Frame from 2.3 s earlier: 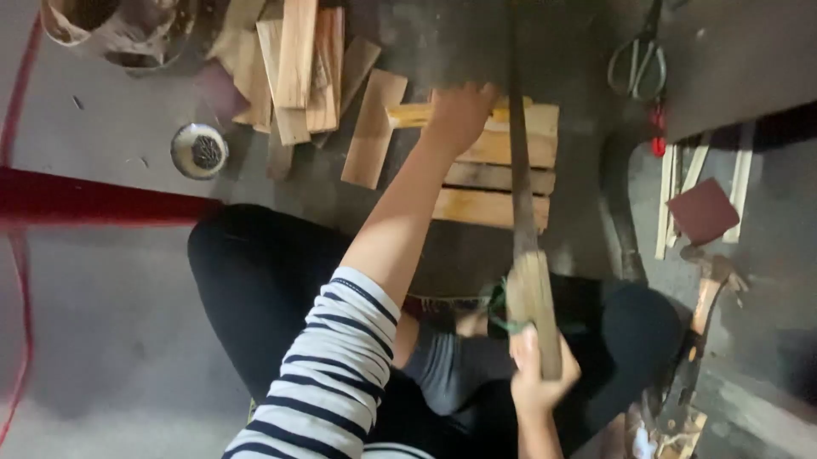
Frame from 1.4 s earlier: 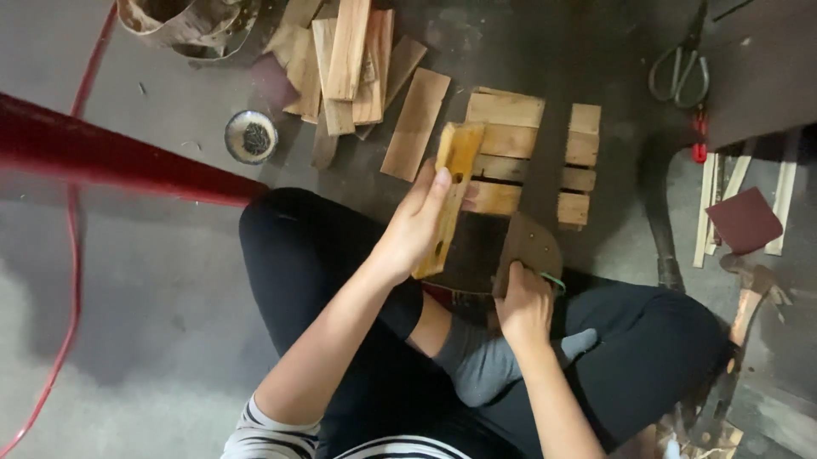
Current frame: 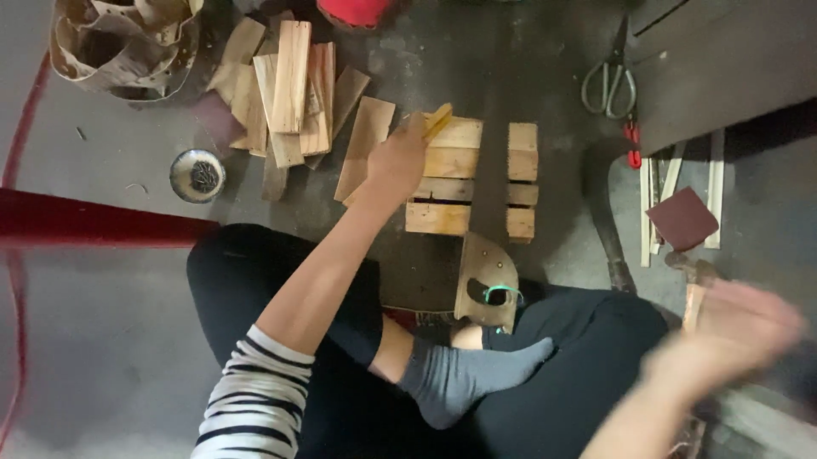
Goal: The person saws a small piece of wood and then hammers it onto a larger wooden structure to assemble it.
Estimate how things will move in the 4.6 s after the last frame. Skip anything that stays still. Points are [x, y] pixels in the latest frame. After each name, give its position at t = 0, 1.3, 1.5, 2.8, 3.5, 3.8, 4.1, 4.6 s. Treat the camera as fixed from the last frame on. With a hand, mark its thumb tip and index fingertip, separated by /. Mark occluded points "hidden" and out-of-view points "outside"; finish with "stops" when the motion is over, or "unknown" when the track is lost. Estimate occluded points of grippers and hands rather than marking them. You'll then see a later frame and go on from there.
small yellow wooden slat: [415, 138] [439, 136] [436, 135] [435, 134] [414, 115] [400, 178] [389, 189] [397, 239]
hand saw with wooden handle and green string: [490, 198] [515, 201] [510, 204] [501, 195] [540, 227] [516, 212] [502, 211] [497, 219]
left hand: [423, 143]/[419, 124] [461, 139]/[465, 118] [464, 136]/[464, 124] [462, 131]/[467, 116] [425, 110]/[418, 106] [409, 162]/[405, 167] [406, 190]/[392, 181] [411, 219]/[406, 214]
right hand: [762, 319]/[746, 295] [537, 317]/[528, 332] [532, 316]/[520, 332] [513, 306]/[501, 321] [535, 322]/[538, 323] [506, 307]/[517, 313] [481, 316]/[491, 298] [479, 338]/[481, 304]

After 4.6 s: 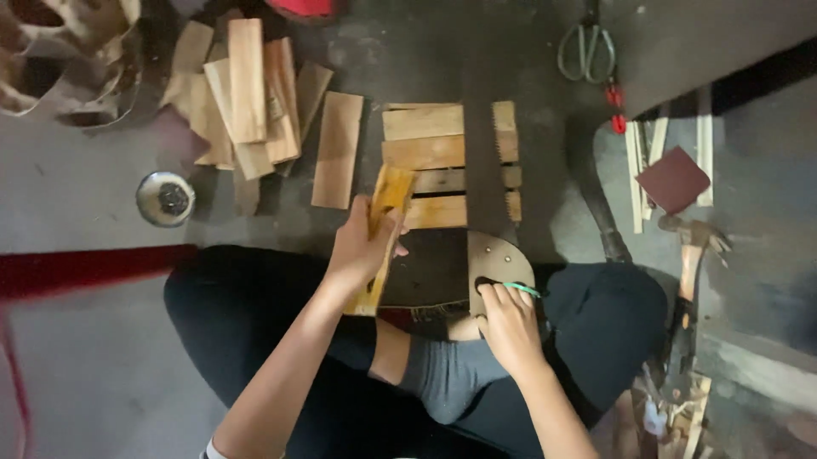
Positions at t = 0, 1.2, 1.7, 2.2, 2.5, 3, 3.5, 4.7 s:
small yellow wooden slat: [380, 238] [428, 128] [419, 110] [420, 110] [418, 100] [421, 145] [413, 111] [414, 113]
hand saw with wooden handle and green string: [485, 198] [507, 200] [528, 206] [531, 200] [531, 201] [533, 200] [512, 192] [478, 189]
left hand: [392, 215]/[387, 210] [456, 137]/[449, 104] [437, 120]/[450, 80] [435, 112]/[449, 80] [442, 116]/[441, 63] [396, 119]/[445, 119] [434, 118]/[450, 85] [442, 106]/[426, 100]
right hand: [481, 322]/[479, 288] [530, 319]/[523, 330] [544, 327]/[541, 339] [546, 326]/[537, 335] [548, 323]/[538, 327] [551, 325]/[542, 334] [528, 310]/[522, 320] [496, 295]/[490, 298]

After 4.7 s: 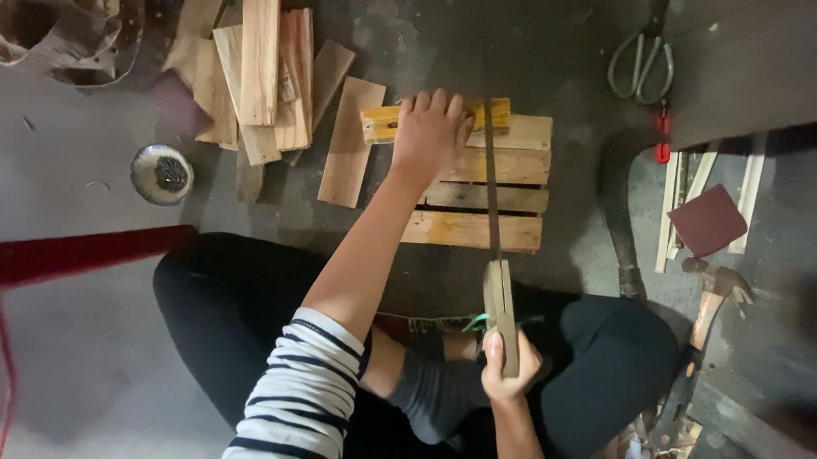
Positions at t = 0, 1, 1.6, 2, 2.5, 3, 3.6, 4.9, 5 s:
left hand: [467, 117]/[450, 108] [469, 117]/[453, 102] [472, 119]/[457, 97] [466, 118]/[459, 91] [466, 125]/[457, 100] [466, 122]/[456, 100] [465, 123]/[455, 97] [462, 126]/[454, 106] [464, 126]/[454, 104]
right hand: [495, 337]/[487, 338] [481, 324]/[480, 326] [486, 319]/[487, 323] [486, 321]/[487, 326] [485, 318]/[485, 322] [487, 319]/[486, 321] [485, 321]/[486, 324] [483, 315]/[481, 315] [482, 315]/[479, 320]

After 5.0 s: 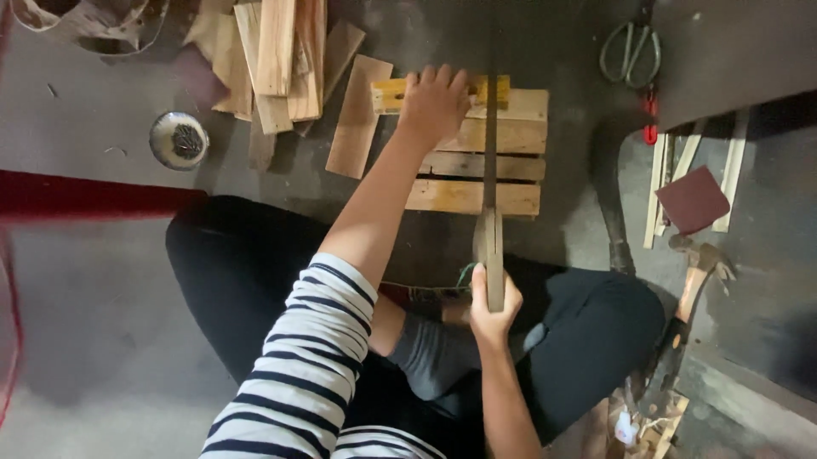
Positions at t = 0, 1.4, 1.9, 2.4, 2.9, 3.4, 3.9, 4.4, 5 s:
hand saw with wooden handle and green string: [490, 172] [513, 213] [506, 208] [513, 202] [493, 190] [489, 187] stops
right hand: [479, 271]/[476, 275] [513, 335]/[509, 341] [505, 329]/[499, 340] [510, 318]/[503, 333] [493, 306]/[487, 312] [483, 294]/[481, 299] [476, 286]/[475, 289] [476, 286]/[473, 291] [475, 286]/[476, 284]

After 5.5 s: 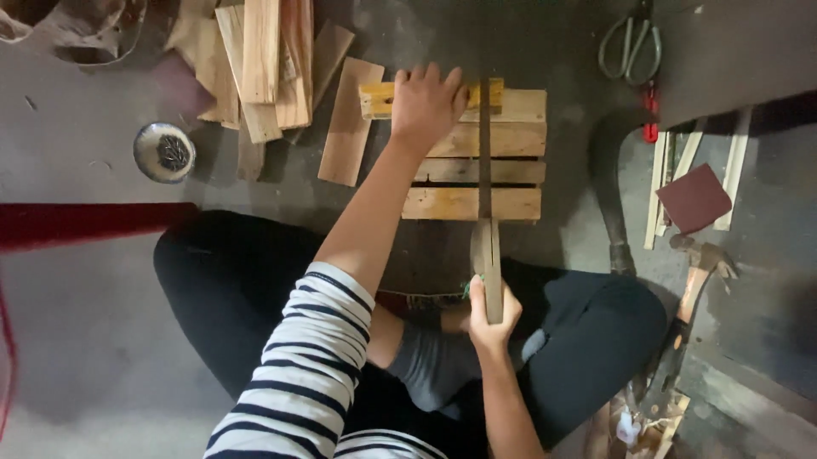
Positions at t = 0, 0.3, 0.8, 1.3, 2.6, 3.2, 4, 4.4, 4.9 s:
small yellow wooden slat: [431, 98] [432, 96] [431, 99] [436, 83] [400, 223] [402, 271] [399, 278] [410, 275] [392, 278]
hand saw with wooden handle and green string: [485, 181] [484, 180] [484, 179] [523, 206] [492, 226] [615, 176] [572, 135] stops
left hand: [461, 87]/[449, 73] [461, 81]/[449, 77] [460, 85]/[449, 82] [465, 74]/[454, 59] [406, 241]/[397, 216] [397, 232]/[400, 224] [427, 261]/[397, 234] [446, 255]/[409, 223] [392, 255]/[394, 232]
right hand: [476, 282]/[475, 282] [473, 283]/[474, 279] [476, 282]/[478, 280] [510, 325]/[508, 327] [486, 348]/[485, 322] [577, 247]/[598, 250] [623, 228]/[638, 217] [647, 283]/[637, 276] [634, 299]/[648, 291]

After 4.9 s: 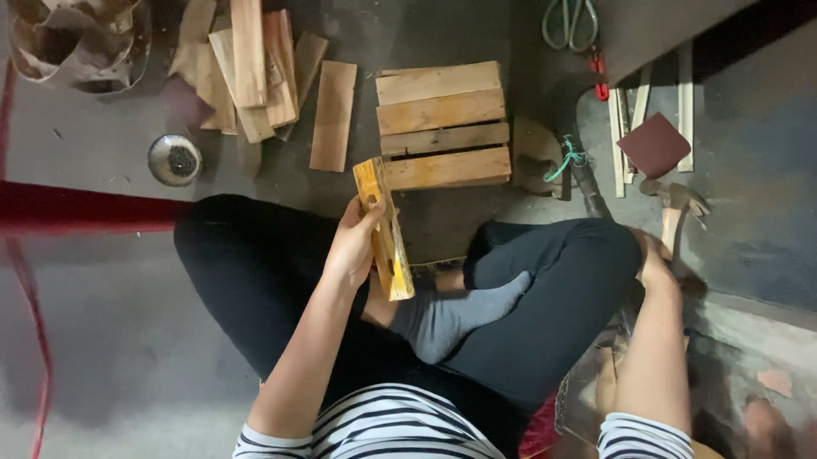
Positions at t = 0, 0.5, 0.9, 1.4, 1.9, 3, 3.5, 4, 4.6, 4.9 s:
small yellow wooden slat: [383, 229] [383, 221] [387, 226] [395, 141] [404, 83] [399, 78] [403, 76] stops
long-handled curved machete: [588, 191] [605, 199] [654, 193] [613, 213] [475, 169] [457, 158] [459, 151] stops
left hand: [380, 205]/[381, 191] [372, 198]/[386, 190] [380, 205]/[392, 195] [418, 136]/[414, 122] [420, 84]/[423, 65] [428, 71]/[426, 59] [417, 72]/[416, 64] stops
right hand: [624, 258]/[636, 248] [638, 242]/[625, 225] [646, 218]/[635, 216] [571, 262]/[571, 239] [471, 196]/[469, 200] [456, 191]/[466, 190] [458, 188]/[464, 198] [455, 188]/[460, 199] [452, 186]/[457, 194] [453, 186]/[458, 193]

